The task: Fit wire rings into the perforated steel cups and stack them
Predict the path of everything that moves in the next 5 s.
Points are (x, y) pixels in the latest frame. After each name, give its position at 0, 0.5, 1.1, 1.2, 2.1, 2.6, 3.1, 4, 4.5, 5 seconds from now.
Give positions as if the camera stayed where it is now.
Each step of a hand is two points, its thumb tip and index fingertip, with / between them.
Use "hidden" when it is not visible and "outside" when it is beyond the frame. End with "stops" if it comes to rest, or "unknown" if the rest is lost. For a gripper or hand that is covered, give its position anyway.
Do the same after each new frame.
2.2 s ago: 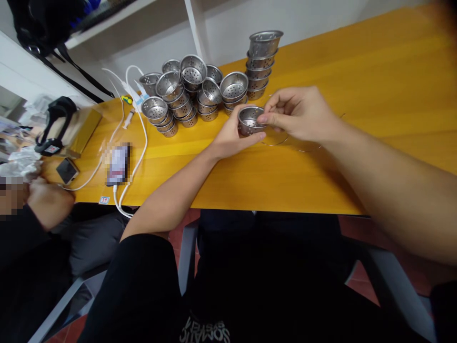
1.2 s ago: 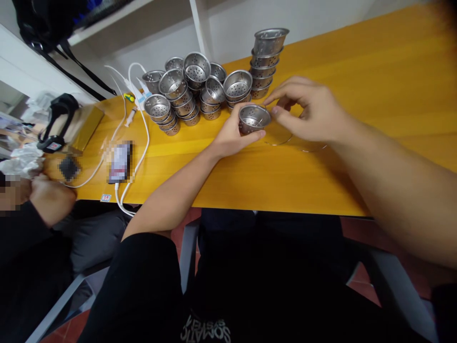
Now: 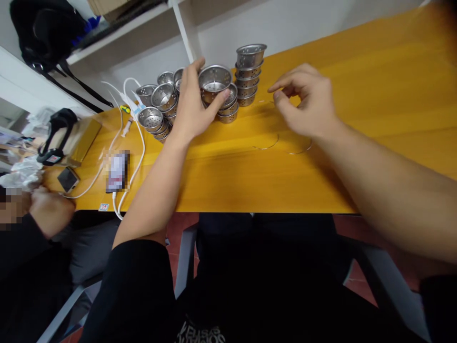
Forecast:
perforated steel cup: (215, 83) (225, 85) (223, 86) (224, 86) hidden hidden (218, 88) stops
perforated steel cup: (251, 54) (251, 54) (251, 54) (251, 54) (264, 50) (282, 42) (252, 116) (248, 125) (246, 124) (240, 123)
stack of perforated steel cups: (246, 95) (246, 95) (246, 95) (246, 95) (246, 95) (263, 96) (260, 98) stops
thin wire ring: hidden hidden hidden hidden (276, 101) (276, 101) (275, 114) (274, 135) (272, 140) (268, 126)
left hand: (229, 94)/(215, 54) (231, 99)/(227, 95) (230, 97)/(229, 78) (233, 95)/(230, 78) (257, 71)/(256, 65) (279, 67)/(267, 61) (259, 130)/(251, 103) (251, 142)/(247, 113) (254, 140)/(246, 113) (255, 140)/(242, 112)
right hand: (268, 96)/(267, 95) (263, 101)/(264, 105) (263, 103)/(264, 107) (264, 99)/(266, 101) (343, 57)/(332, 52) (310, 70)/(302, 72) unknown

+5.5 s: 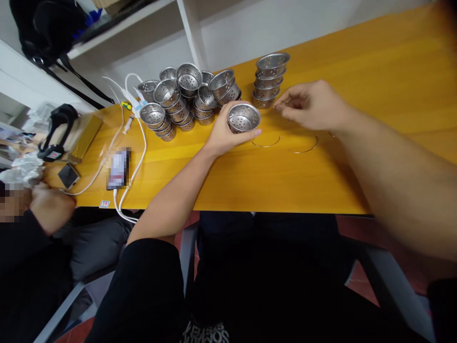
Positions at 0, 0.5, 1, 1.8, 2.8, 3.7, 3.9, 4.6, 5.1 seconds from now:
perforated steel cup: (243, 119) (244, 113) (245, 117) (252, 119) (250, 123) (247, 121) (268, 103) (298, 94) (298, 94)
perforated steel cup: (273, 64) (273, 64) (273, 64) (273, 64) (273, 64) (273, 64) (273, 64) (273, 64) (282, 71)
thin wire ring: (271, 108) (269, 99) (259, 103) (257, 112) (253, 120) hidden hidden hidden hidden
left hand: (258, 134)/(248, 104) (253, 128)/(242, 96) (261, 130)/(245, 101) (270, 131)/(251, 105) (265, 134)/(254, 108) (260, 133)/(251, 106) (259, 130)/(248, 104) (255, 129)/(249, 112) (256, 129)/(250, 112)
right hand: (274, 111)/(274, 111) (273, 102)/(274, 102) (256, 107)/(265, 107) (256, 115)/(257, 109) (253, 128)/(262, 121) (261, 131)/(254, 125) (280, 114)/(278, 108) (292, 97)/(297, 59) (274, 93)/(283, 83)

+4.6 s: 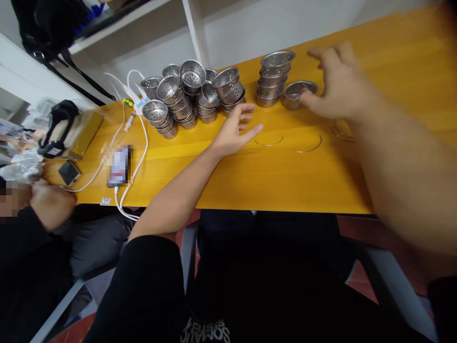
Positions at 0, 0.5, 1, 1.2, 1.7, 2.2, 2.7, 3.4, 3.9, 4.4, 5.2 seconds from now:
perforated steel cup: (277, 62) (287, 69) (289, 68) (292, 61) (294, 60) (251, 108) (251, 110) (254, 114) stops
left hand: (258, 127)/(252, 110) (259, 128)/(253, 111) (258, 128)/(254, 112) (258, 129)/(254, 113) (259, 127)/(253, 104) (259, 119)/(248, 91) (261, 123)/(250, 94) (263, 127)/(253, 97) (263, 131)/(253, 102) stops
right hand: (296, 96)/(302, 57) (278, 91)/(288, 81) (275, 86)/(291, 83) (280, 83)/(292, 80) (279, 85)/(289, 81) (267, 130)/(271, 115) (280, 148)/(280, 148) (274, 148)/(282, 145) (277, 139)/(276, 137) (280, 148)/(283, 146) (283, 144)/(289, 141)

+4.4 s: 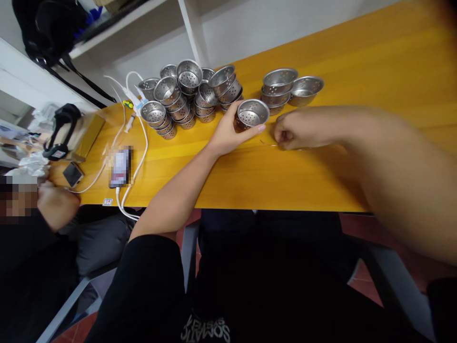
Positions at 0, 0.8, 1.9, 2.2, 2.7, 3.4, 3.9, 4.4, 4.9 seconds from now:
thin wire ring: (270, 144) (274, 135) (276, 108) (274, 106) (275, 107) (263, 103) (259, 105) (257, 108) (255, 113)
right hand: (279, 146)/(282, 144) (282, 143)/(288, 139) (281, 111)/(277, 110) (280, 109)/(271, 107) (280, 110)/(276, 109) (260, 109)/(263, 109) (260, 110)/(260, 107) (256, 111)/(258, 107) (255, 116)/(257, 115)

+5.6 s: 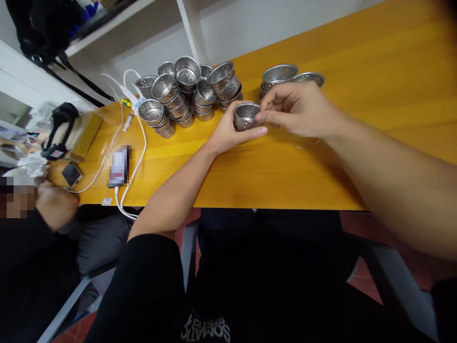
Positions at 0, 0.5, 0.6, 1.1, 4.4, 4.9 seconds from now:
perforated steel cup: (247, 116) (249, 117) (248, 118) (249, 117) hidden (315, 66)
left hand: (262, 133)/(252, 106) (263, 133)/(253, 108) (263, 133)/(252, 108) (264, 133)/(251, 109) (258, 130)/(256, 112) (258, 132)/(257, 116)

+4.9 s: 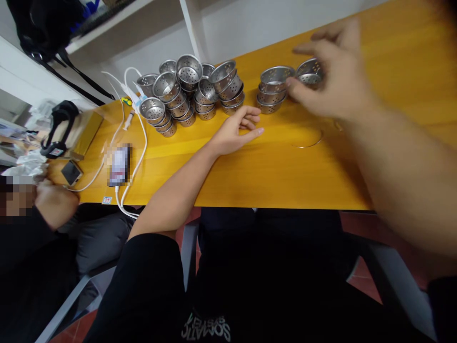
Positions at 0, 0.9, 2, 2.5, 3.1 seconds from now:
perforated steel cup: (276, 78) (280, 82) (271, 90) (278, 82) (271, 93)
stack of perforated steel cups: (271, 100) (274, 106) (266, 114) (276, 100) (276, 100)
left hand: (259, 132)/(258, 116) (261, 135)/(260, 123) (258, 131)/(255, 112) (262, 138)/(262, 122) (261, 126)/(255, 92)
right hand: (285, 83)/(288, 57) (268, 98)/(288, 96) (264, 103)/(281, 96) (273, 88)/(294, 86) (262, 113)/(277, 99)

